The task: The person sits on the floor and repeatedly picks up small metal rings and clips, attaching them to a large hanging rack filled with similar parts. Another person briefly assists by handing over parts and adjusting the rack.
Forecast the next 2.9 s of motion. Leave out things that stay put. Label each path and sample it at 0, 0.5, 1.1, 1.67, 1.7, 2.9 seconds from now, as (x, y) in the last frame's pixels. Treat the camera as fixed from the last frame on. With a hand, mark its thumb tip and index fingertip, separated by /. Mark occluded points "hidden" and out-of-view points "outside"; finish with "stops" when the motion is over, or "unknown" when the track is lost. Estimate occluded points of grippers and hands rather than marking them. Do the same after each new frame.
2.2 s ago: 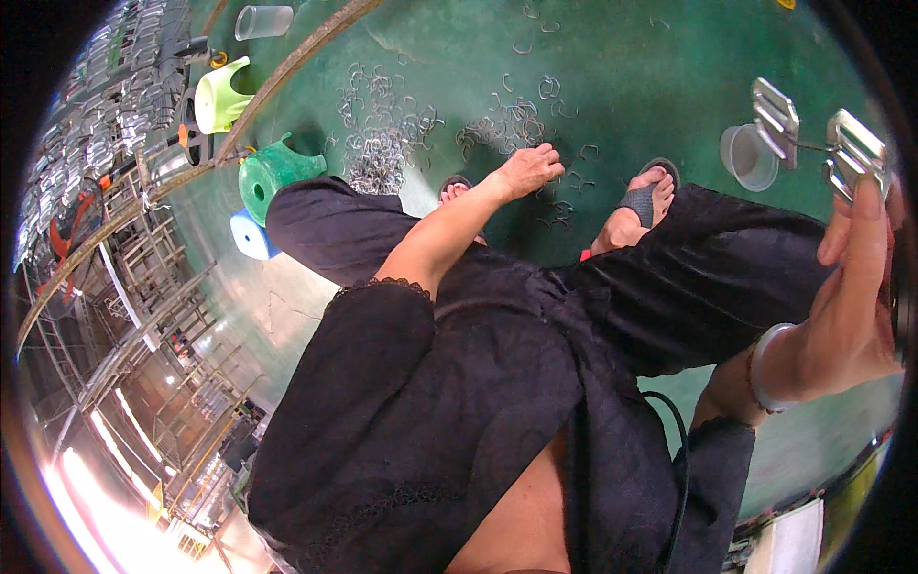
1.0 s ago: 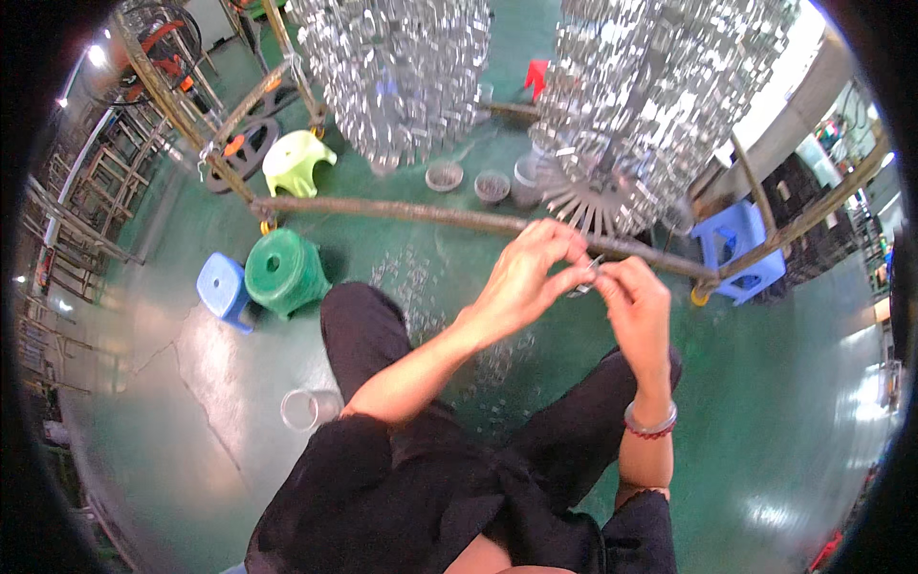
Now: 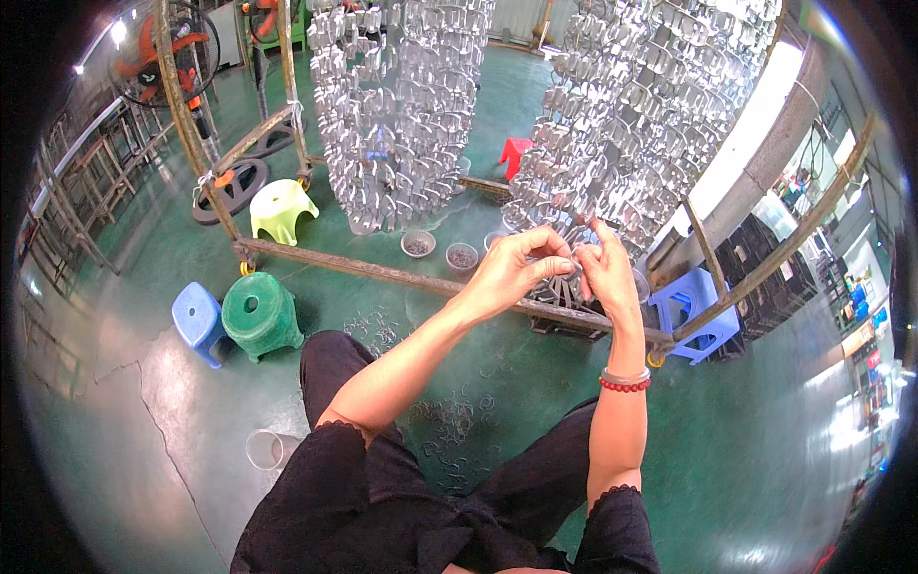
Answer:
chain of linked metal buckles: (571, 276) (577, 252) (588, 258) hidden hidden hidden
left hand: (568, 267)/(563, 259) (568, 272)/(562, 263) (575, 272)/(566, 262) (578, 268)/(583, 258) (579, 266)/(584, 257) (627, 179)/(617, 163)
right hand: (579, 246)/(580, 224) (580, 258)/(578, 259) (611, 262)/(612, 251) (565, 320)/(576, 299) (566, 319)/(576, 299) (618, 224)/(622, 197)

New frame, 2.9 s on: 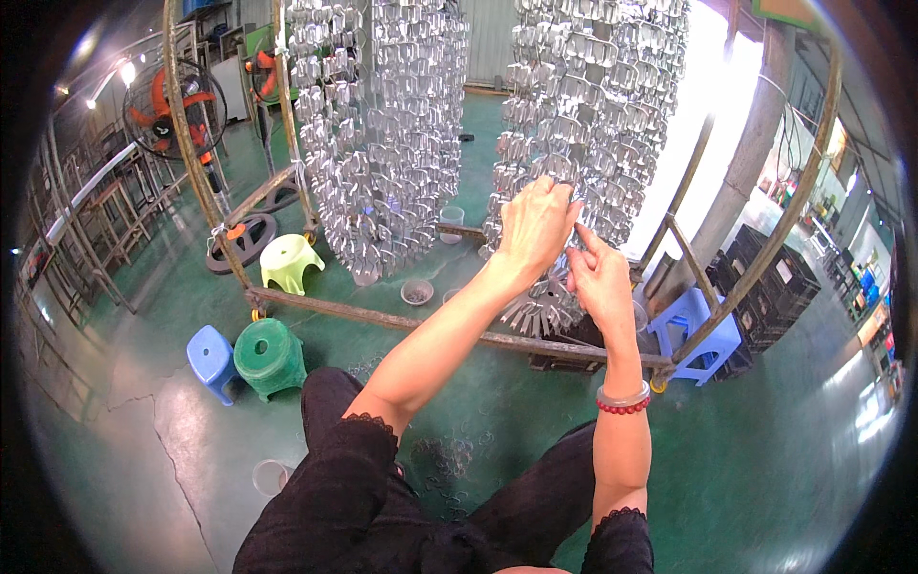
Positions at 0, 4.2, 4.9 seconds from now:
left hand: (577, 207)/(567, 194) (440, 460)/(435, 456) (522, 336)/(526, 336)

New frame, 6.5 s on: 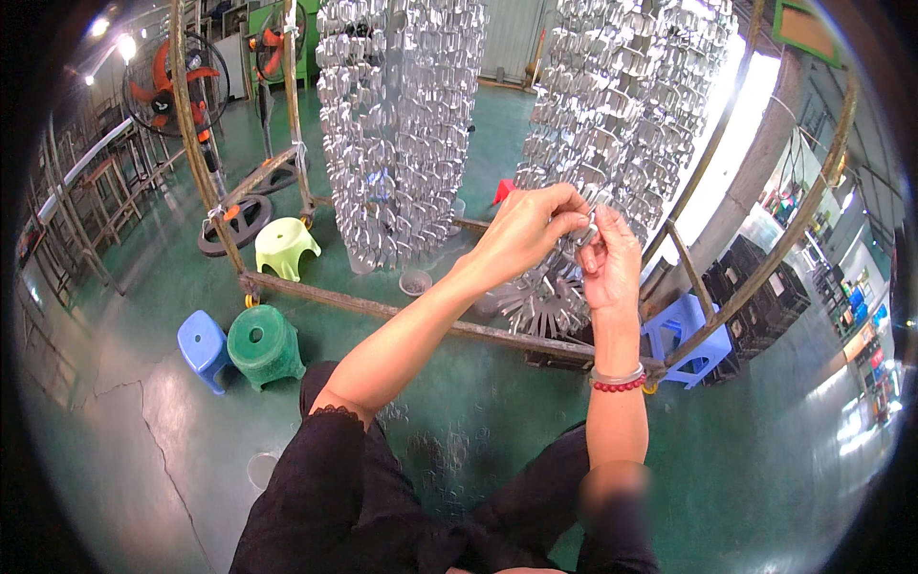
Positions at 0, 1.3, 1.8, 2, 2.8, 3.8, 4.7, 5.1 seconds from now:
chain of linked metal buckles: (571, 255) (563, 296) (545, 319) (553, 316) (577, 306) (564, 316) stops
left hand: (576, 219)/(574, 211) (604, 225)/(597, 211) (534, 339)/(539, 343) (539, 337)/(546, 340) (536, 353)/(539, 357) (447, 424)/(447, 422) (470, 445)/(476, 439) (484, 451)/(484, 449)
right hand: (604, 207)/(597, 213) (534, 316)/(541, 313) (536, 337)/(536, 318) (542, 339)/(544, 319) (561, 328)/(566, 335) stops

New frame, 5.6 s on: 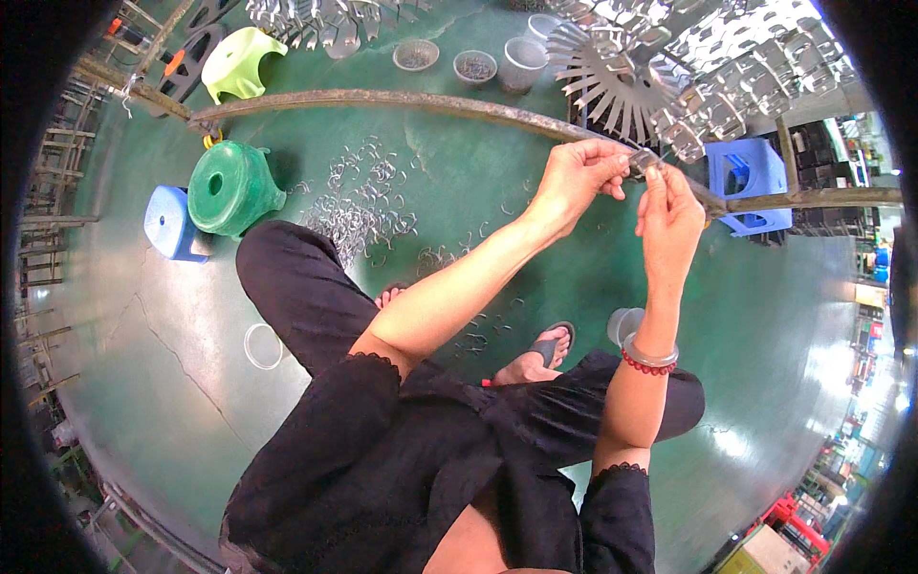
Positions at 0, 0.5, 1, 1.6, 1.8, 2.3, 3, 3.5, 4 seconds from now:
chain of linked metal buckles: (680, 138) (692, 147) (696, 152) (684, 116) (678, 105) (689, 110) (683, 117) stops
small open metal ring: (628, 158) (642, 172) (642, 183) (641, 145) (635, 125) (646, 132) hidden hidden hidden
left hand: (625, 162)/(629, 159) (637, 174)/(641, 173) (636, 189)/(637, 193) (611, 147)/(617, 149) (610, 109)/(617, 119) (622, 114)/(625, 124) (627, 122)/(629, 131) (627, 130)/(632, 136) (616, 130)/(621, 137)
right hand: (653, 170)/(642, 168) (655, 186)/(644, 183) (659, 191)/(652, 189) (646, 153)/(647, 156) (639, 133)/(651, 139) (650, 137)/(661, 142) (652, 137)/(665, 145) (648, 138)/(656, 148) (644, 140)/(644, 155)

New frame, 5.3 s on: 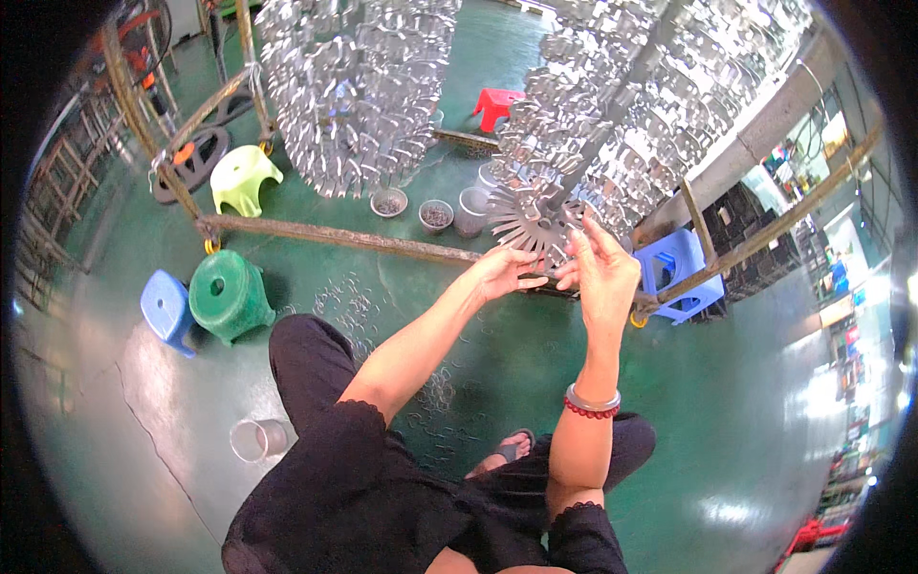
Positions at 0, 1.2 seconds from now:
left hand: (535, 254)/(542, 242) (556, 246)/(542, 229)
right hand: (579, 234)/(585, 221) (601, 304)/(613, 286)

